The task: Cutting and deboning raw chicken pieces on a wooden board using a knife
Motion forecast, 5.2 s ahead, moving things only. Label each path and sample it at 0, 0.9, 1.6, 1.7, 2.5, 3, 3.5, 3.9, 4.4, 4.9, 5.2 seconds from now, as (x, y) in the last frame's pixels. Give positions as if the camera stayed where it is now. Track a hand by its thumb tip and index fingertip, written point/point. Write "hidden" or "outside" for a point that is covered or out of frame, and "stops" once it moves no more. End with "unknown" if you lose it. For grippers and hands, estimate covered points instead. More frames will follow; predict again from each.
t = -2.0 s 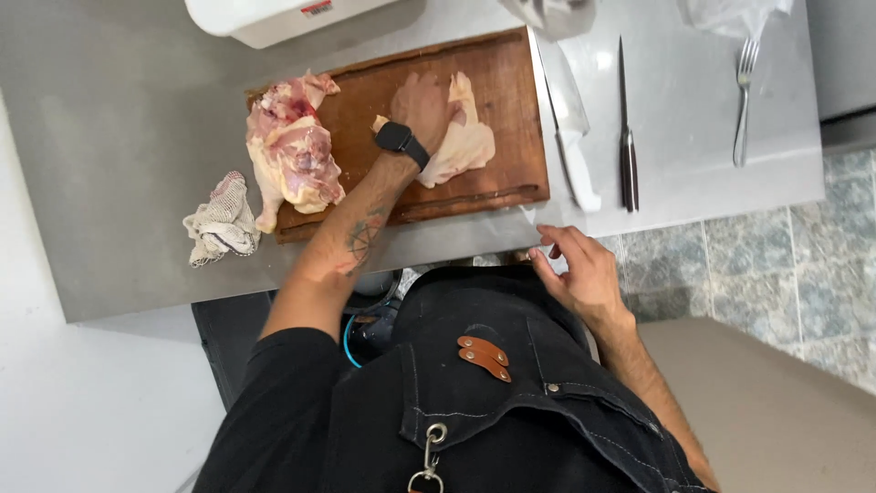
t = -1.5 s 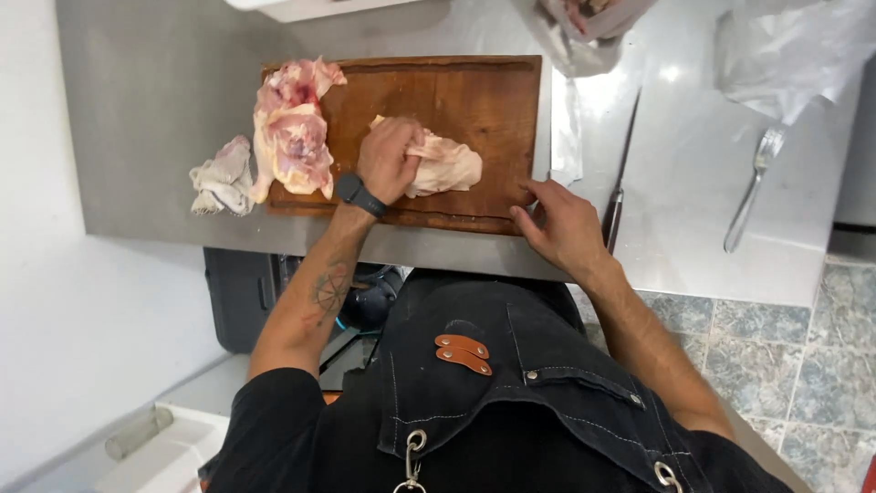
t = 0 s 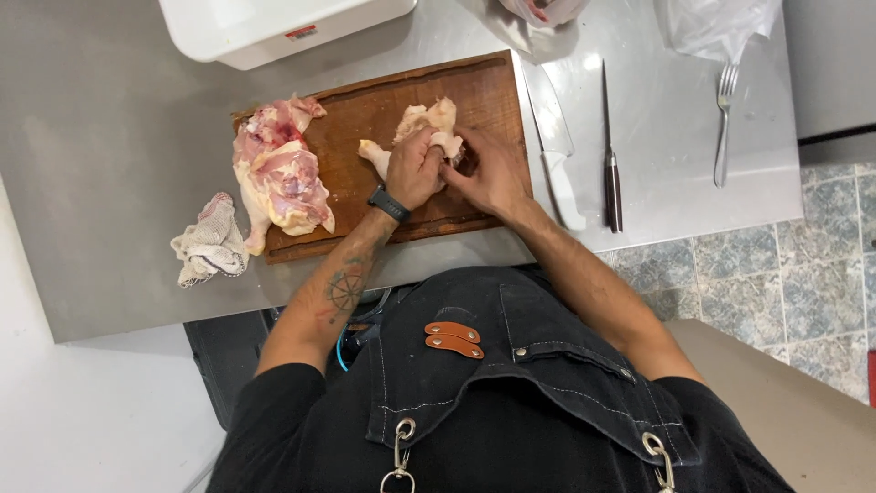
raw chicken leg quarter: (422, 134) (427, 161) (424, 175) (426, 173) (423, 180) (416, 166) (387, 129) (421, 120) (423, 127) stops
white dishcloth with red stripes: (209, 242) (209, 242) (209, 242) (209, 242) (209, 242) (209, 242) (209, 242) (209, 242) (216, 235) (394, 222) (555, 192)
left hand: (439, 144)/(444, 140) (397, 155)/(415, 169) (435, 159)/(423, 142) (430, 157)/(422, 134) (424, 144)/(421, 139) (362, 112)/(373, 125) (325, 133)/(345, 138) (414, 182)/(412, 159) (227, 241)/(174, 235) (376, 240)/(352, 169) (494, 211)/(490, 163)
right hand: (439, 171)/(452, 129) (436, 119)/(448, 118) (427, 162)/(446, 169) (428, 175)/(449, 171) (431, 176)/(450, 173) (434, 170)/(454, 181) (441, 151)/(449, 142) (472, 153)/(468, 136) (438, 187)/(435, 160) (376, 238)/(369, 187) (566, 182)/(571, 182)

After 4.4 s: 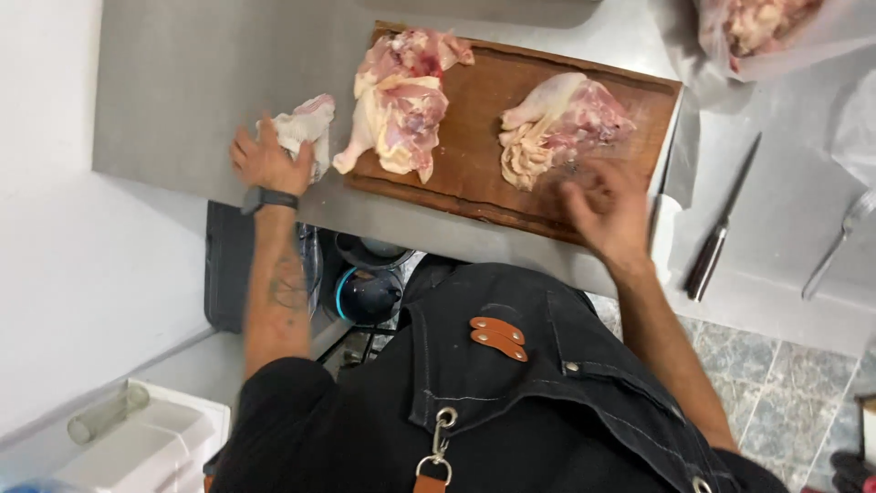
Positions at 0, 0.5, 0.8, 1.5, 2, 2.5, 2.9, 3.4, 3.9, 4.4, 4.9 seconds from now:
raw chicken leg quarter: (568, 120) (568, 120) (568, 120) (579, 115) (572, 120) (569, 119) (571, 120) (565, 122) (563, 125) (562, 123) (537, 105)
white dishcloth with red stripes: (304, 134) (523, 204) (664, 240) (822, 219) stops
thin boning knife with dark handle: (723, 223) (723, 223) (723, 223) (722, 224) (620, 234) (558, 199) (576, 247) (562, 191) (561, 189) (635, 156) (634, 153)
left hand: (308, 144)/(263, 116) (495, 214)/(512, 135) (623, 236)/(643, 189) (544, 177)/(553, 165) (545, 181)/(536, 165) (540, 179)/(537, 172) (480, 159)/(487, 142) (516, 151)/(508, 144) (513, 150)/(505, 146) (532, 143)/(517, 120) (517, 128)/(509, 126)
right hand: (563, 187)/(576, 159) (508, 213)/(522, 161) (694, 236)/(695, 238) (705, 256)/(741, 231) (615, 255)/(632, 213) (559, 254)/(563, 207) (581, 304)/(581, 258) (565, 250)/(565, 205) (572, 253)/(567, 207) (613, 200)/(633, 169) (535, 131)/(567, 59)

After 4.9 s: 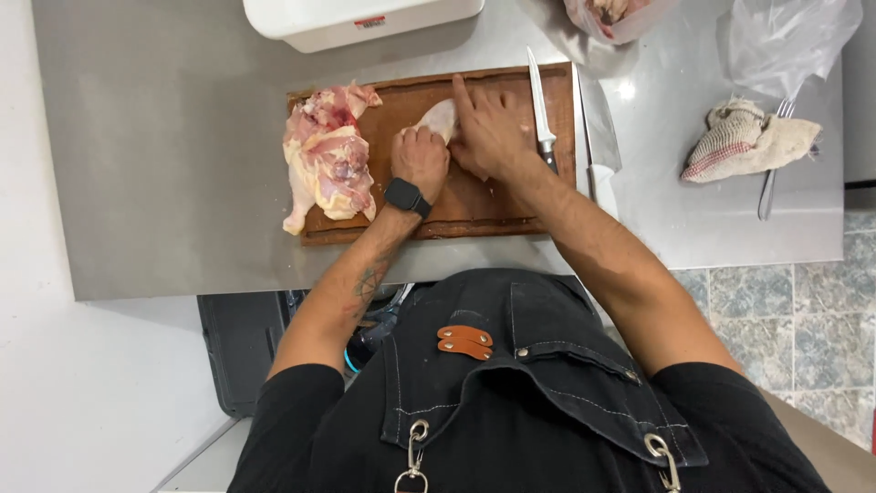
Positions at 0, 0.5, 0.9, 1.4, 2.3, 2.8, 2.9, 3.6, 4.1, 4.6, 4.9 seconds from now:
raw chicken leg quarter: (449, 120) (462, 134) (482, 134) (477, 154) (466, 102) (458, 118) (456, 117) (478, 113) stops
thin boning knife with dark handle: (543, 126) (543, 126) (543, 126) (543, 126) (543, 126) (543, 126) (543, 126) (456, 171) (543, 234) (667, 219) (690, 203)
pale piece of chicken skin: hidden (426, 174) (423, 183) (439, 198) (404, 150) (394, 185) (394, 192) (388, 187) (390, 213) hidden hidden
left hand: (443, 146)/(436, 146) (417, 167)/(412, 172) (414, 190)/(402, 190) (455, 129)/(451, 158) (448, 149)/(420, 108) (440, 182)/(424, 200) (418, 194)/(419, 202) (415, 206)/(405, 194) (394, 213)/(391, 205) (555, 4)/outside (487, 97)/(476, 62)
right hand: (453, 144)/(457, 75) (467, 153)/(476, 114) (496, 150)/(500, 131) (486, 144)/(478, 139) (465, 119)/(453, 64) (463, 117)/(440, 102) (462, 111)/(439, 99) (498, 217)/(475, 182) (577, 267)/(556, 243) (674, 261)/(671, 229) (691, 241)/(693, 210)

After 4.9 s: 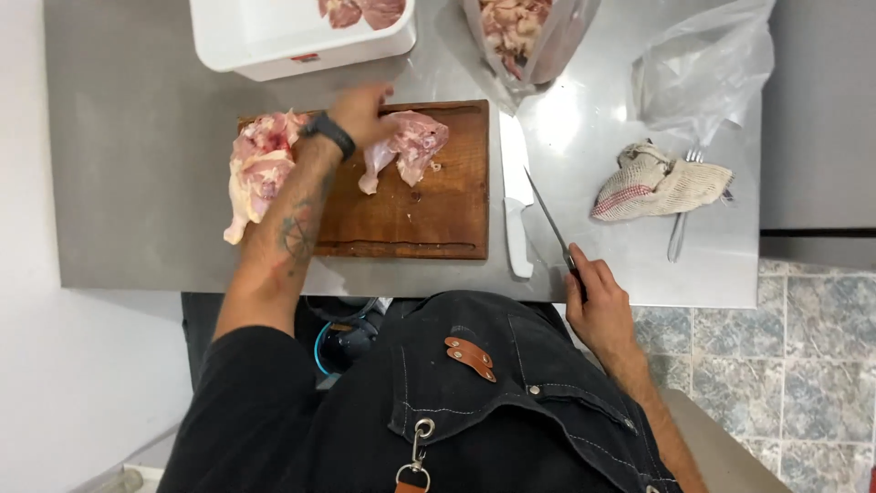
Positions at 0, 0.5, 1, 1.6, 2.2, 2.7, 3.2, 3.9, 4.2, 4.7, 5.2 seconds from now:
raw chicken leg quarter: (408, 144) (378, 158) (391, 193) (401, 193) (406, 195) (409, 196) (406, 198) (408, 200) (411, 200) (397, 195) (396, 195)
thin boning knife with dark handle: (561, 241) (531, 207) (395, 225) (367, 218) (386, 226) (408, 223) (446, 216) (452, 207) (465, 208) (442, 208) (421, 223)
left hand: (398, 128)/(390, 96) (378, 166)/(379, 159) (376, 226)/(368, 210) (370, 217)/(369, 208) (373, 214)/(373, 208) (366, 216)/(369, 209) (413, 223)/(405, 198) (416, 233)/(413, 204) (416, 236)/(416, 204) (408, 235)/(399, 219) (405, 228)/(397, 221)
right hand: (570, 277)/(570, 247) (541, 239)/(540, 210) (407, 260)/(405, 228) (381, 242)/(388, 232) (403, 247)/(397, 235) (445, 245)/(433, 238) (492, 233)/(455, 217) (495, 210)/(455, 202) (514, 202)/(471, 203) (484, 236)/(455, 216) (452, 249)/(431, 224)

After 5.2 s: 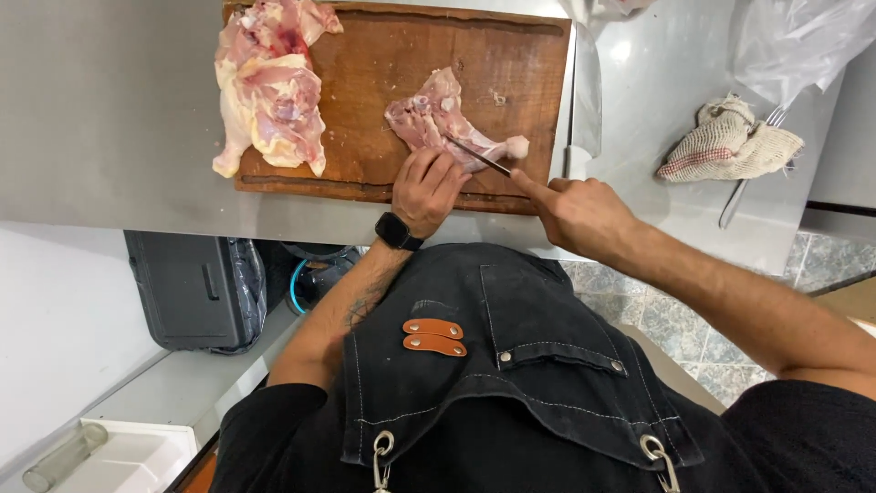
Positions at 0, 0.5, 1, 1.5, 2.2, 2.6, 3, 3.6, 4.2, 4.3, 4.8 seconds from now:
raw chicken leg quarter: (443, 127) (451, 126) (509, 137) (510, 137) (516, 144) (515, 127) (413, 108) (411, 94) stops
thin boning knife with dark handle: (509, 173) (537, 172) (578, 181) (557, 200) (610, 212) (648, 205) (557, 187) (497, 112) (553, 113) (537, 129) (506, 139)
left hand: (471, 173)/(462, 164) (465, 167)/(471, 160) (474, 171)/(487, 165) (492, 177)/(489, 174) (499, 179)/(494, 180) (516, 131)/(508, 116) (423, 161)/(429, 130) (441, 147)/(432, 132) (433, 145)/(436, 134) (438, 143)/(440, 141) (437, 142)/(434, 145)
right hand: (540, 206)/(514, 173) (587, 207)/(559, 198) (641, 180)/(570, 171) (614, 241)/(573, 210) (677, 246)/(619, 199) (685, 254)/(657, 205) (595, 222)/(558, 180) (533, 111)/(491, 98) (601, 118)/(580, 102) (588, 148)/(529, 111) (550, 146)/(484, 130)

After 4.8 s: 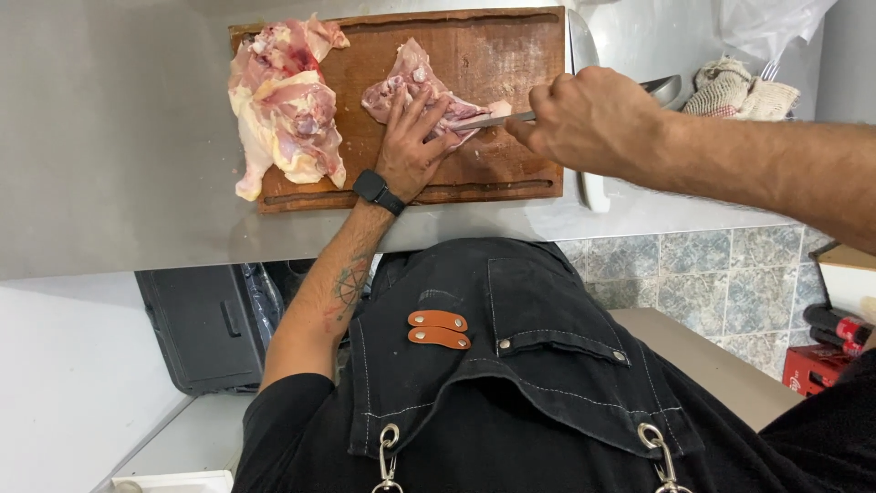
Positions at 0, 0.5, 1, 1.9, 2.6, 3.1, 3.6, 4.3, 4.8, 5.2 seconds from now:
thin boning knife with dark handle: (527, 116) (583, 135) (543, 169) (512, 177) (511, 168) (511, 160) (533, 192) (520, 199) (504, 180) (464, 138)
left hand: (452, 137)/(449, 140) (448, 138)/(454, 134) (459, 128)/(448, 120) (460, 127)/(450, 119) (468, 135)/(453, 127) (461, 134)/(449, 127) (452, 125)/(435, 125) (452, 135)/(440, 133) (448, 144)/(427, 140) (442, 145)/(426, 138)
right hand: (571, 116)/(504, 111) (631, 102)/(644, 109) (557, 209)/(541, 184) (517, 207)/(508, 179) (512, 193)/(507, 183) (514, 184)/(509, 176) (541, 224)/(536, 205) (526, 217)/(518, 199) (510, 207)/(499, 176) (465, 189)/(464, 140)

